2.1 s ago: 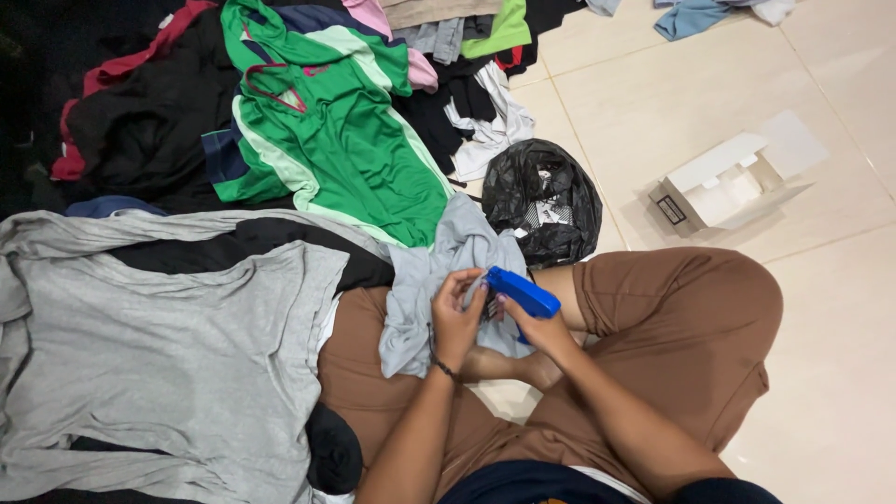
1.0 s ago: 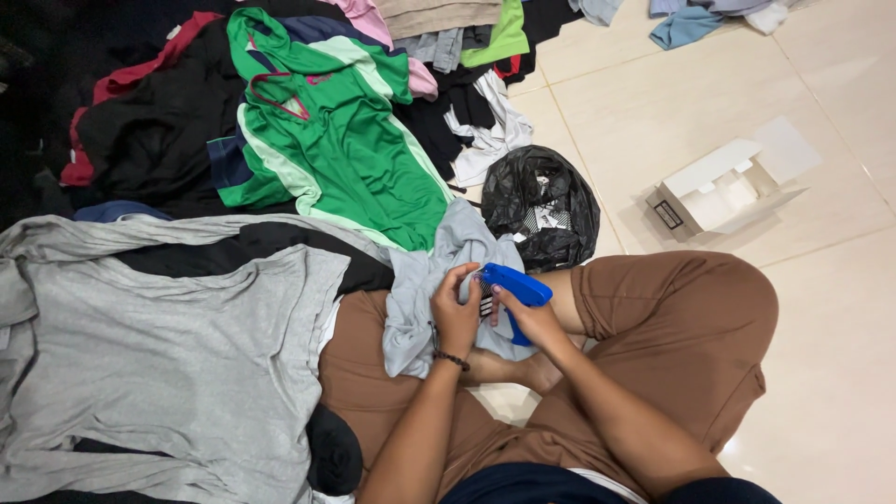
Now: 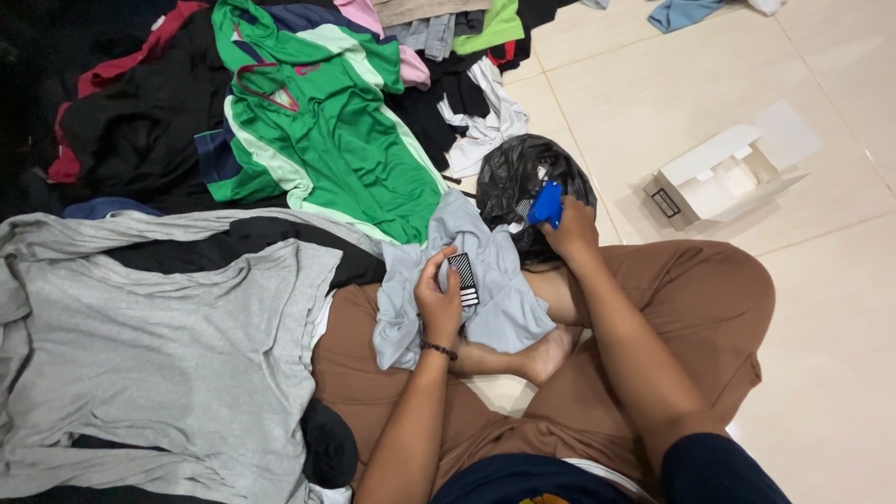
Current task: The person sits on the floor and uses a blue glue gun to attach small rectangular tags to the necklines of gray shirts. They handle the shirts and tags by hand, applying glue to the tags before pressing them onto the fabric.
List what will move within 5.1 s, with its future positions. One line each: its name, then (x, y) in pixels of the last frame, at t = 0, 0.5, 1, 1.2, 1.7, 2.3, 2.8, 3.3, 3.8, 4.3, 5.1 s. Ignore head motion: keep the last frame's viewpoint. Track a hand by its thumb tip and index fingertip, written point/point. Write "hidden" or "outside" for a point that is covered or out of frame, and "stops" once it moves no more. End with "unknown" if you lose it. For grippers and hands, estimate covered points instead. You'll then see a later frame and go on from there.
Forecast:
light gray T-shirt: (459, 277) (458, 281) (457, 282) (457, 284) (465, 285) (474, 280) (483, 274) (480, 271) (465, 279) (462, 276) (419, 285)
black-and-white rectangular tag: (463, 280) (466, 281) (473, 283) (473, 283) (464, 281) (465, 285) (485, 271) (490, 260) hidden hidden hidden
left hand: (451, 268)/(451, 247) (458, 269)/(449, 243) (466, 271)/(455, 248) (466, 270)/(455, 249) (460, 266)/(455, 253) (454, 280)/(451, 261) (439, 284)/(420, 283) (388, 282)/(392, 272) (373, 349)/(380, 308) (377, 328)/(375, 311) (299, 366)/(309, 377)
right hand: (543, 224)/(562, 202) (519, 227)/(515, 210) (466, 268)/(461, 250) (470, 262)/(464, 250) (499, 275)/(507, 276) (529, 246)/(526, 248) (591, 242)/(588, 199) (567, 239)/(576, 190) (553, 210)/(551, 196) (550, 214)/(544, 207) (531, 212)/(527, 199)

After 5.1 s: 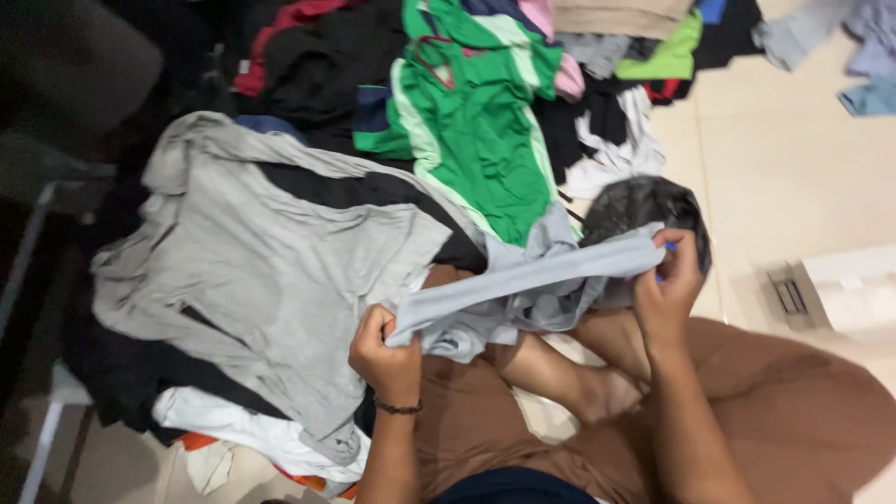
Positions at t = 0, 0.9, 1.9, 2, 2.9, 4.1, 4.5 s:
light gray T-shirt: (521, 287) (295, 276) (273, 239) (280, 236) (278, 238) (278, 239) (248, 245)
left hand: (391, 318)/(397, 331) (178, 377)/(163, 354) (163, 298)/(114, 314) (159, 296)/(131, 304) (197, 320)/(205, 324) (221, 280)/(207, 286) (157, 308)/(142, 297)
right hand: (653, 257)/(657, 243) (331, 176)/(351, 181) (286, 305)/(284, 294) (302, 352)/(285, 322) (246, 322)/(238, 308) (334, 321)/(313, 290) (321, 286)/(278, 285)

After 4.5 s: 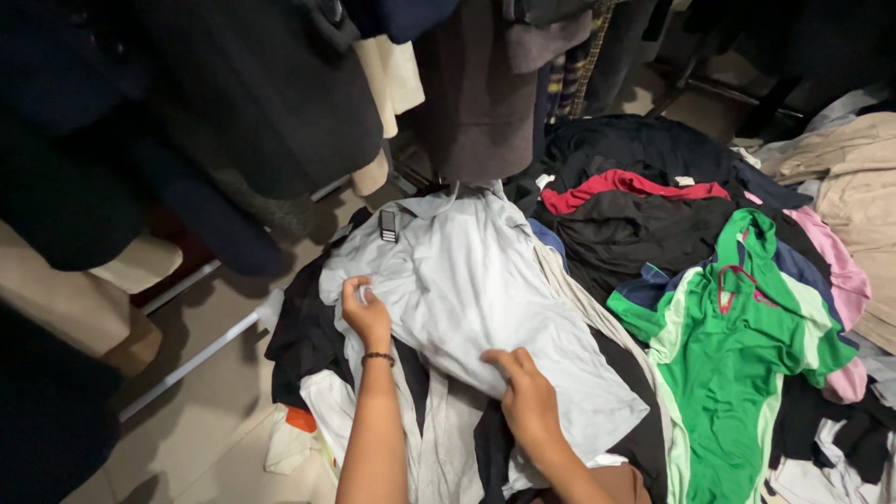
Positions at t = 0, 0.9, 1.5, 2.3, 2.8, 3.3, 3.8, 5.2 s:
light gray T-shirt: (473, 308) (472, 316) (474, 315) (472, 313) (469, 309) (467, 329) (463, 329) (456, 324)
left hand: (368, 299)/(369, 286) (368, 306)/(365, 287) (413, 346)/(403, 339) (411, 340)/(437, 338) (387, 336)/(407, 328) (400, 355)/(385, 360) (494, 386)/(483, 362) (505, 275)/(485, 249)
right hand: (515, 389)/(482, 361) (469, 417)/(467, 407) (458, 424)/(453, 409) (441, 415)/(464, 388) (508, 410)/(489, 382) (473, 431)/(471, 423) (550, 365)/(557, 340) (522, 240)/(524, 235)

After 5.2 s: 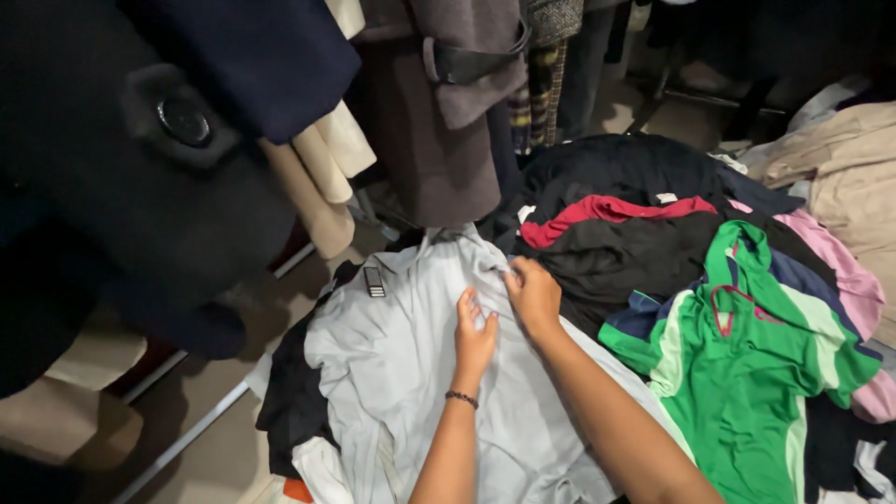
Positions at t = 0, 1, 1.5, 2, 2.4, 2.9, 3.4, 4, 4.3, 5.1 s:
light gray T-shirt: (448, 371) (450, 369) (449, 369) (441, 365) (432, 359) (435, 362) (444, 360) (453, 340) (454, 340) (466, 358)
left hand: (493, 314)/(470, 289) (483, 311)/(478, 284) (502, 329)/(517, 326) (512, 338)/(514, 347) (510, 341)/(518, 349) (498, 322)/(481, 288) (498, 322)/(484, 286) (514, 324)/(491, 285) (484, 341)/(466, 310) (365, 377)/(363, 357)
right hand: (506, 276)/(507, 272) (541, 279)/(538, 275) (539, 265)/(519, 262) (511, 258)/(520, 228) (482, 276)/(490, 279) (490, 260)/(491, 257) (510, 265)/(523, 242) (533, 204)/(534, 204) (487, 290)/(488, 259) (397, 420)/(392, 381)

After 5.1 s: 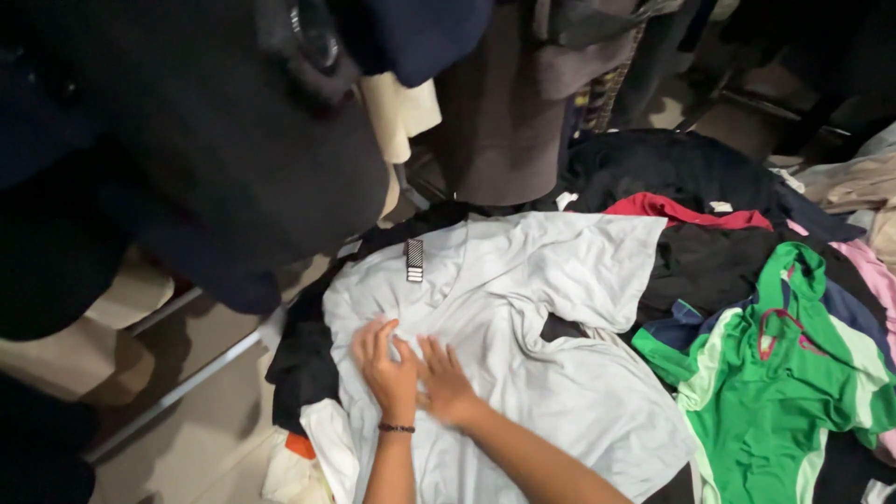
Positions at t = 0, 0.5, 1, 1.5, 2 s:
light gray T-shirt: (490, 336) (487, 350) (472, 362) (480, 370) (483, 353)
left hand: (390, 341)/(391, 322) (350, 333)/(340, 339) (329, 347)/(304, 328) (454, 386)/(432, 347) (523, 405)/(502, 367)
right hand: (411, 386)/(410, 348) (411, 474)/(409, 414) outside outside (612, 401)/(636, 383)

